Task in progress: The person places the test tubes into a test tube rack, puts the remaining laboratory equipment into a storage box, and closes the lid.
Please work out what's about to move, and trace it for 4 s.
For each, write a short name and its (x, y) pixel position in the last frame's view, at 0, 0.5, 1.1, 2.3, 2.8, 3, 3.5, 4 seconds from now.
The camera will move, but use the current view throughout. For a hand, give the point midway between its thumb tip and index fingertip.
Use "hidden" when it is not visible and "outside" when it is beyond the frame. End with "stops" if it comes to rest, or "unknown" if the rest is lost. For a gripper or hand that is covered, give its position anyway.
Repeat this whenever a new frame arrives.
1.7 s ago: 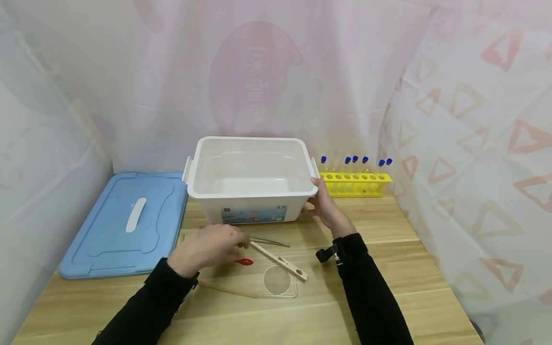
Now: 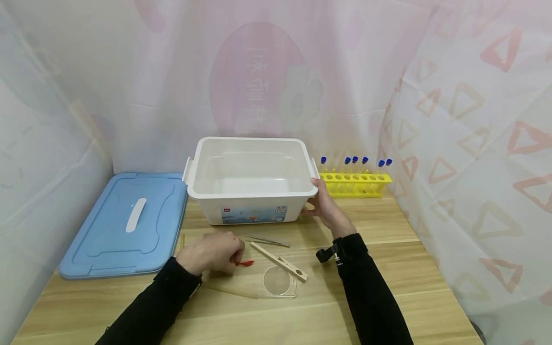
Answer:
red plastic spoon: (243, 264) (241, 251) (239, 233) (224, 197) (222, 173) (219, 166) (225, 160) hidden
left hand: (224, 265) (224, 254) (223, 235) (207, 202) (205, 180) (205, 173) (212, 165) unknown

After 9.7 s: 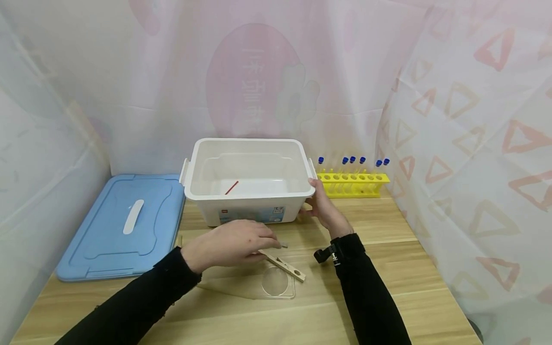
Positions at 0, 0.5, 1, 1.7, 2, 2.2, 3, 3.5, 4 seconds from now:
clear petri dish: (274, 281) (274, 281) (274, 282) (269, 281) (267, 274) (267, 264) (264, 219) (253, 191) hidden
left hand: (266, 252) (268, 267) (271, 273) (270, 269) (269, 262) (269, 254) (262, 211) (250, 181) unknown

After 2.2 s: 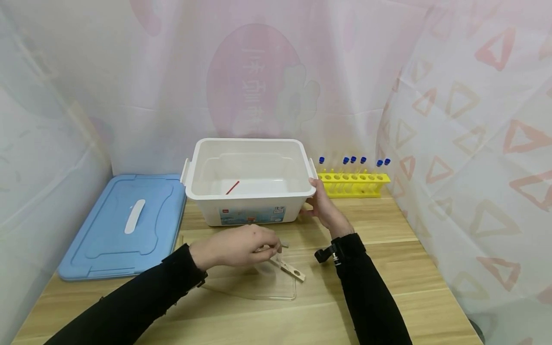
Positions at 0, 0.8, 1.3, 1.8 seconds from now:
clear petri dish: (267, 264) (265, 219) (254, 191) hidden
left hand: (269, 253) (263, 210) (250, 181) unknown

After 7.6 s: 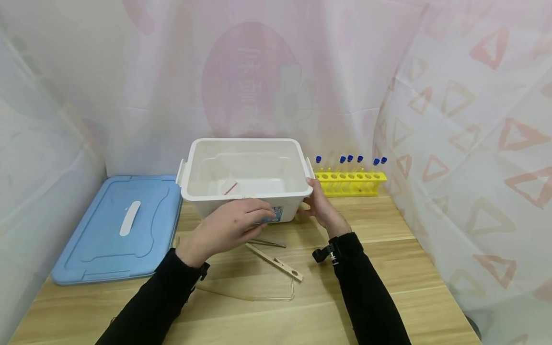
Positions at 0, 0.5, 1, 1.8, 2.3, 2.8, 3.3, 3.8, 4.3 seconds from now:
wooden test tube clamp: (275, 263) (275, 263) (275, 263) (282, 266) (281, 256) (276, 244) (271, 232) (267, 220) (259, 200)
left hand: (263, 222) (271, 235) (275, 252) (271, 265) (269, 256) (261, 244) (254, 232) (249, 220) (239, 202)

